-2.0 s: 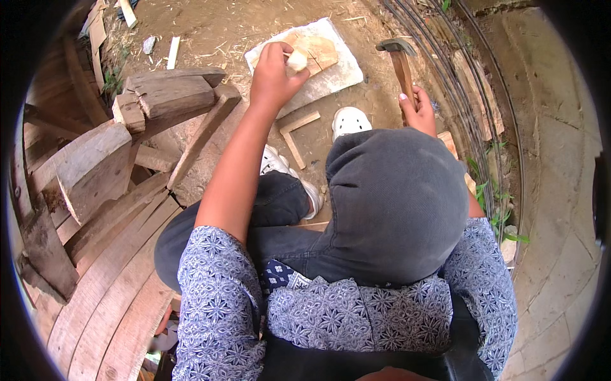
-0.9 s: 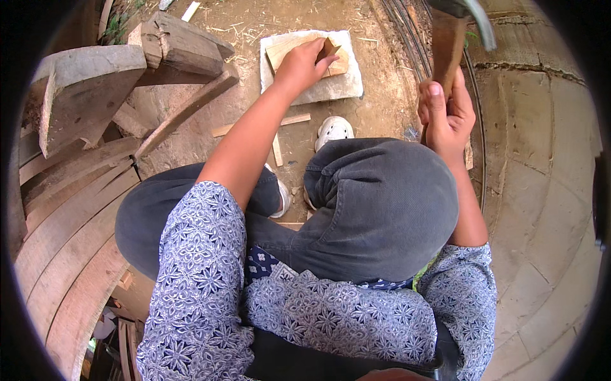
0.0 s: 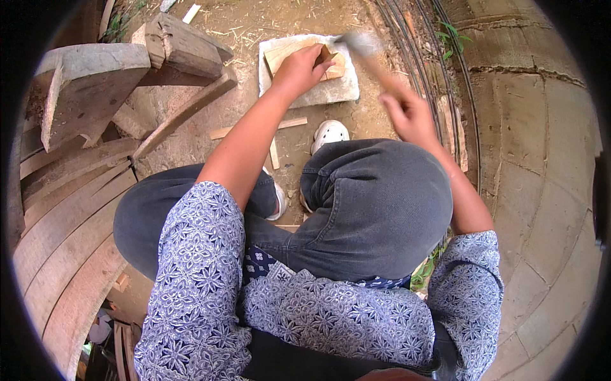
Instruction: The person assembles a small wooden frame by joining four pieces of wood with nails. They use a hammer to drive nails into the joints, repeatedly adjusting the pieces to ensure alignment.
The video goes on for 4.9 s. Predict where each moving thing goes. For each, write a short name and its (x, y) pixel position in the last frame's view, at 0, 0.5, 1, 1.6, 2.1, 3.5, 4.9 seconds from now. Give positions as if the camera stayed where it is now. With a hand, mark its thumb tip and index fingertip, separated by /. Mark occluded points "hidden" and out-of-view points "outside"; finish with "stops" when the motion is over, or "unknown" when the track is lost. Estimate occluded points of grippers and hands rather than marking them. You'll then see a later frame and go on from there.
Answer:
claw hammer with wooden handle: (380, 74) (392, 61) (369, 77) (374, 78) (392, 134) hidden (396, 108)
short wooden strip: (325, 55) (321, 56) (321, 61) (322, 59) (325, 53) (359, 88) (324, 59)
L-shaped wooden frame piece: (276, 131) (276, 131) (276, 131) (276, 131) (276, 131) (287, 85) (329, 40)
left hand: (335, 63)/(320, 57) (332, 65)/(317, 58) (334, 65)/(319, 59) (333, 68)/(318, 61) (332, 63)/(314, 57) (315, 63)/(301, 50) (323, 46)/(331, 31)
right hand: (384, 96)/(388, 74) (389, 92)/(393, 67) (374, 103)/(373, 80) (384, 101)/(386, 79) (386, 148)/(393, 139) (370, 88)/(355, 86) (324, 60)/(326, 45)

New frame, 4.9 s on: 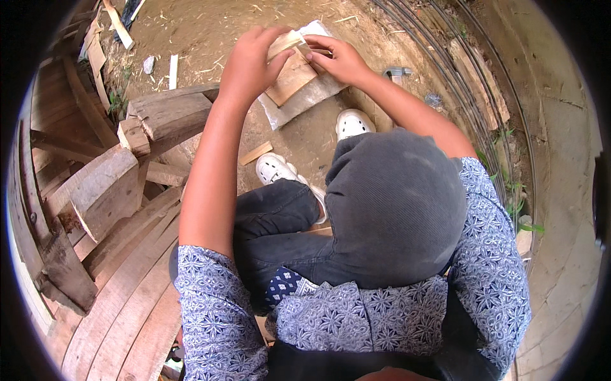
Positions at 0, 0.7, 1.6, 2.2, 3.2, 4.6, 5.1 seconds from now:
left hand: (290, 49)/(288, 30) (292, 52)/(287, 34) (298, 53)/(288, 37) (294, 53)/(284, 45) (301, 56)/(290, 38) (301, 58)/(290, 42) (297, 47)/(284, 30)
right hand: (307, 57)/(303, 40) (306, 55)/(299, 39) (307, 56)/(301, 39) (312, 57)/(301, 43) (313, 58)/(308, 47) (337, 24)/(327, 14) outside/(382, 358)

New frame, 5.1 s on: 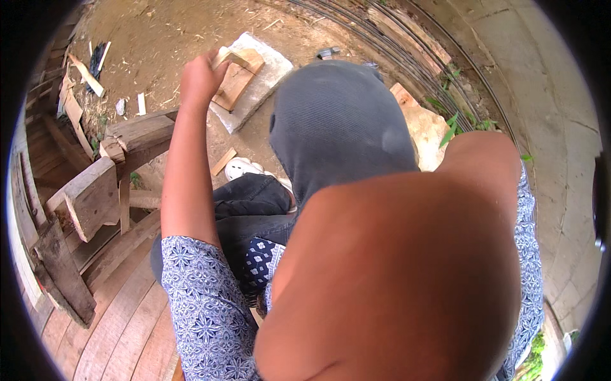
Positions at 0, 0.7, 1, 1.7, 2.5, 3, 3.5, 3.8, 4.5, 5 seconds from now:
left hand: (227, 60)/(214, 50) (232, 67)/(220, 53) (223, 65)/(219, 51) (226, 64)/(218, 57) (227, 59)/(225, 54) (225, 58)/(224, 51) (225, 59)/(223, 48) (233, 53)/(224, 48) (236, 48)/(228, 47) (224, 40)/(220, 44)
right hand: (318, 318)/(326, 282) (369, 78)/(368, 74) (371, 80)/(373, 77) (359, 63)/(366, 64) (233, 45)/(229, 45) (230, 45)/(228, 42) (231, 46)/(229, 44) (232, 48)/(230, 47) (247, 27)/(247, 31) (414, 200)/(437, 197)

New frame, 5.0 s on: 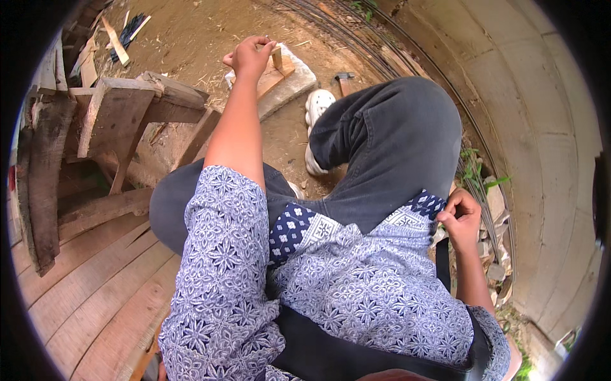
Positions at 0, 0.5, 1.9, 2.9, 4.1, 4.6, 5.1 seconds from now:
claw hammer with wooden handle: (345, 87) (345, 87) (345, 87) (336, 58) (313, 23) (300, 10) (298, 11)
right hand: (434, 213)/(451, 214) (448, 208)/(445, 208) (397, 7)/(403, 22) (317, 72)/(329, 68) (289, 41)/(298, 39) (280, 39)/(294, 35) (280, 39)/(292, 35)

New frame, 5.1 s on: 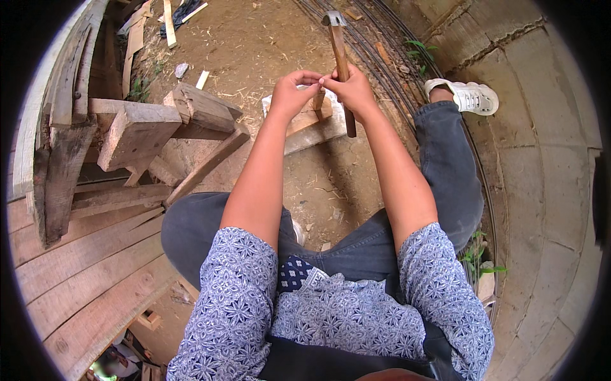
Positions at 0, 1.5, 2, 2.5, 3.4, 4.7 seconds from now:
claw hammer with wooden handle: (342, 69) (364, 70) (354, 93) (346, 108) (360, 105) (359, 106)
left hand: (320, 84)/(319, 79) (316, 86)/(317, 81) (315, 85)/(316, 79) (318, 85)/(317, 80) (303, 81)/(314, 70) (309, 80)/(314, 69)
right hand: (320, 80)/(333, 78) (354, 74)/(354, 70) (349, 112)/(352, 88) (344, 120)/(346, 96) (349, 112)/(354, 91) (347, 108)/(351, 95)

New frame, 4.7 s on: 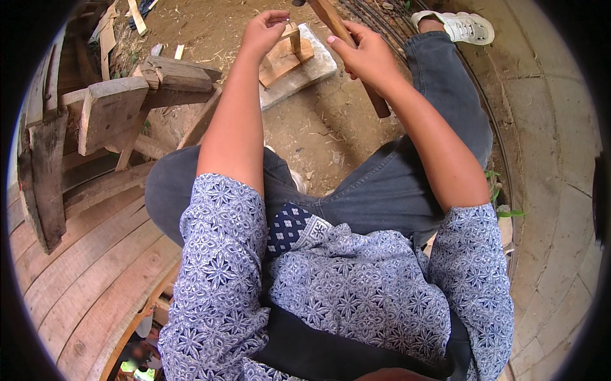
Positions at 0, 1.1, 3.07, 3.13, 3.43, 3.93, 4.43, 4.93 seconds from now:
left hand: (286, 25)/(289, 14) (289, 34)/(288, 25) (291, 41)/(285, 24) (294, 39)/(286, 24) (295, 38)/(286, 25) (299, 38)/(286, 25) (298, 38)/(284, 25) (294, 32)/(284, 25)
right hand: (329, 39)/(333, 28) (292, 18)/(302, 11) (288, 21)/(290, 14) (291, 17)/(294, 9) (294, 18)/(297, 12) stops

